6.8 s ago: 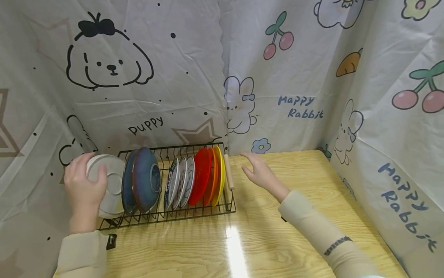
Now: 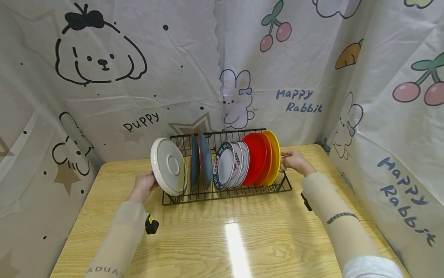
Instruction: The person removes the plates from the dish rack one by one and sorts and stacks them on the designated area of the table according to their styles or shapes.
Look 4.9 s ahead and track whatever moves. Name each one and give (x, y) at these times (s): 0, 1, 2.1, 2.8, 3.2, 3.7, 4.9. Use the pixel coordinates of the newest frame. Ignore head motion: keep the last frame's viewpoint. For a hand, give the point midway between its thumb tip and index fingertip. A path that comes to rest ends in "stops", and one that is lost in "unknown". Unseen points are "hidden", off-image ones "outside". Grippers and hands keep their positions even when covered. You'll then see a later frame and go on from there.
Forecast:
white and yellow plate: (169, 167) (169, 167) (169, 167) (164, 162) (158, 149) (138, 144) (130, 172)

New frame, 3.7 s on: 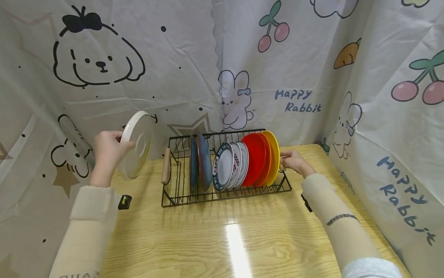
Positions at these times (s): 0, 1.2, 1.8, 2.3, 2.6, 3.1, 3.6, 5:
white and yellow plate: (137, 145) (129, 174) (129, 176) (130, 177) stops
left hand: (130, 140) (131, 179) (134, 182) (136, 190) (135, 192) (137, 194) (138, 195) (166, 147)

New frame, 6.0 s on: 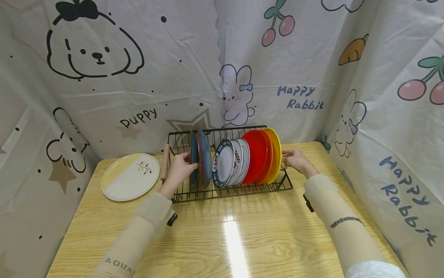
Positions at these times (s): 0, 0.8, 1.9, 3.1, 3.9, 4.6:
blue floral plate: (194, 160) (190, 160) (184, 156) (156, 138) (120, 173) (111, 210)
left hand: (193, 159) (191, 161) (182, 151) (151, 151) (122, 185) (112, 229)

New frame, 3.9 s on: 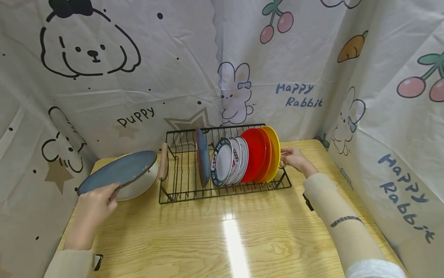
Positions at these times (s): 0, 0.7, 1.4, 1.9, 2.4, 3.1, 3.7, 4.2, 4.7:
blue floral plate: (117, 173) (108, 210) (91, 228) (89, 234) (93, 236) (101, 234) (106, 234) stops
left hand: (119, 185) (110, 229) (98, 244) (97, 251) (104, 251) (124, 244) (134, 239) (135, 239) (141, 223)

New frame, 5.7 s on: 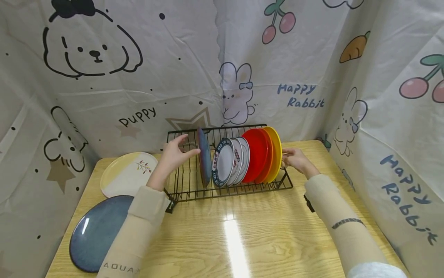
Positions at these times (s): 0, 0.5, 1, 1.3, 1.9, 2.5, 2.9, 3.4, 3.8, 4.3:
blue floral plate: (205, 158) (205, 157) (204, 158) (203, 158) (201, 157) (197, 152) (190, 145) (174, 134) (155, 134) (125, 162)
left hand: (189, 142) (203, 149) (203, 153) (202, 155) (200, 153) (196, 149) (189, 144) (174, 141) (154, 153) (130, 174)

